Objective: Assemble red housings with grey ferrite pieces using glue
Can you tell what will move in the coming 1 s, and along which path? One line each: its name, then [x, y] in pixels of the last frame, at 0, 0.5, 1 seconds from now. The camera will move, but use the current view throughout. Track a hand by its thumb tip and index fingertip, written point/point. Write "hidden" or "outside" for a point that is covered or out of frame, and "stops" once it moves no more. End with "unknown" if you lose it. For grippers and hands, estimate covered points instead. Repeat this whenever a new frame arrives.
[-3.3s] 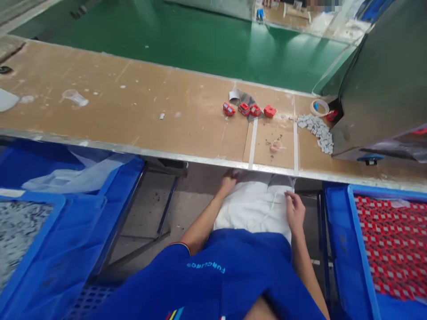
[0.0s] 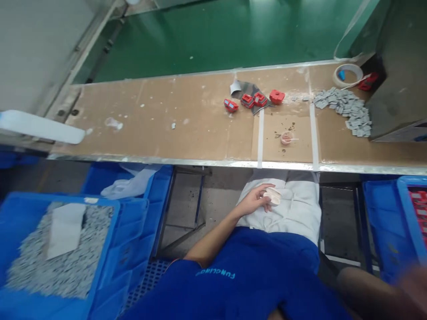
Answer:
left hand: [274, 200]/[276, 187] [279, 206]/[279, 190] [278, 208]/[278, 190]

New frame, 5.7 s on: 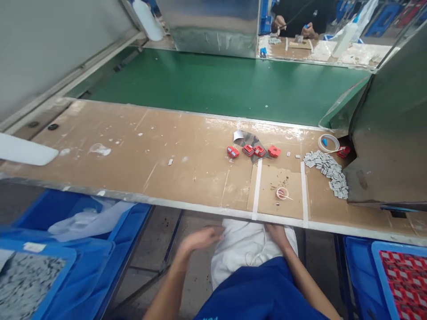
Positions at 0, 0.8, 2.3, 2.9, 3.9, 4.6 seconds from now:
red housing with grey inserts: [233, 152] [233, 176] [265, 205] [267, 207] [265, 205] [263, 207]
thin glue applicator stick: [286, 196] [286, 196] [287, 189] [279, 203] [283, 195] [283, 195]
left hand: [223, 239]/[227, 236] [247, 181]/[240, 176] [270, 214]/[269, 201] [271, 212]/[271, 201] [268, 213]/[270, 200] [268, 215]/[270, 202]
right hand: [264, 218]/[265, 225] [322, 221]/[314, 219] [293, 191]/[291, 190] [286, 206]/[285, 204] [298, 158]/[294, 159] [296, 154]/[291, 153]

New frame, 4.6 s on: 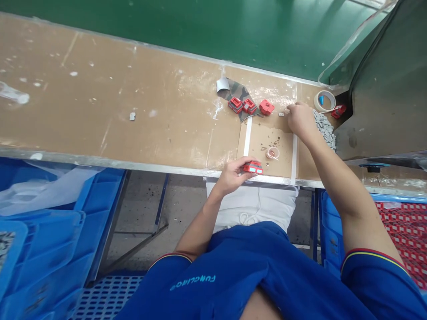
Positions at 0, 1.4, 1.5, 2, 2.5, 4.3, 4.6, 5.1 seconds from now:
red housing with grey inserts: [252, 168] [257, 172] [258, 173] [259, 175] [257, 177] [284, 187] [272, 190] [272, 190]
small grey ferrite piece: [282, 114] [290, 121] [292, 135] [266, 172] hidden hidden hidden hidden
left hand: [257, 175]/[259, 163] [261, 180]/[263, 162] [261, 180]/[265, 162] [262, 180]/[263, 169] [261, 180]/[263, 172] [285, 206]/[284, 170] [277, 203]/[280, 182] [278, 205]/[280, 185]
right hand: [289, 114]/[283, 114] [290, 123]/[285, 123] [289, 139]/[285, 138] [266, 171]/[266, 173] [267, 176]/[265, 185] [286, 196]/[286, 197] [274, 198]/[274, 200] [274, 198]/[276, 205]

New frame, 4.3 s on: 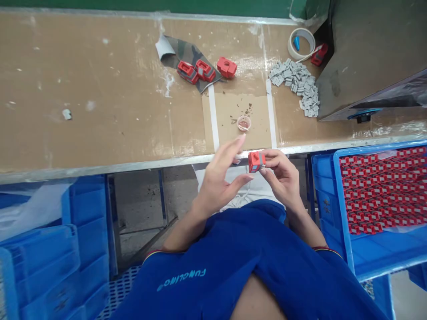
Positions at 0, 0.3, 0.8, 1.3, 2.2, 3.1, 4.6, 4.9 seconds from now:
red housing with grey inserts: [256, 161] [243, 166] [244, 167] [239, 176] [242, 184] [239, 178] [257, 167] [257, 169]
left hand: [256, 181]/[248, 141] [251, 179]/[251, 155] [252, 181]/[252, 159] [248, 193]/[247, 168] [249, 197]/[247, 176] [246, 194]/[244, 173] [249, 175]/[252, 171] [251, 177]/[251, 174]
right hand: [259, 169]/[260, 171] [246, 175]/[248, 177] [246, 174]/[251, 181] [247, 184]/[246, 189] [245, 193]/[253, 199] [245, 186]/[249, 193] [252, 178]/[251, 157] [252, 178]/[249, 161]

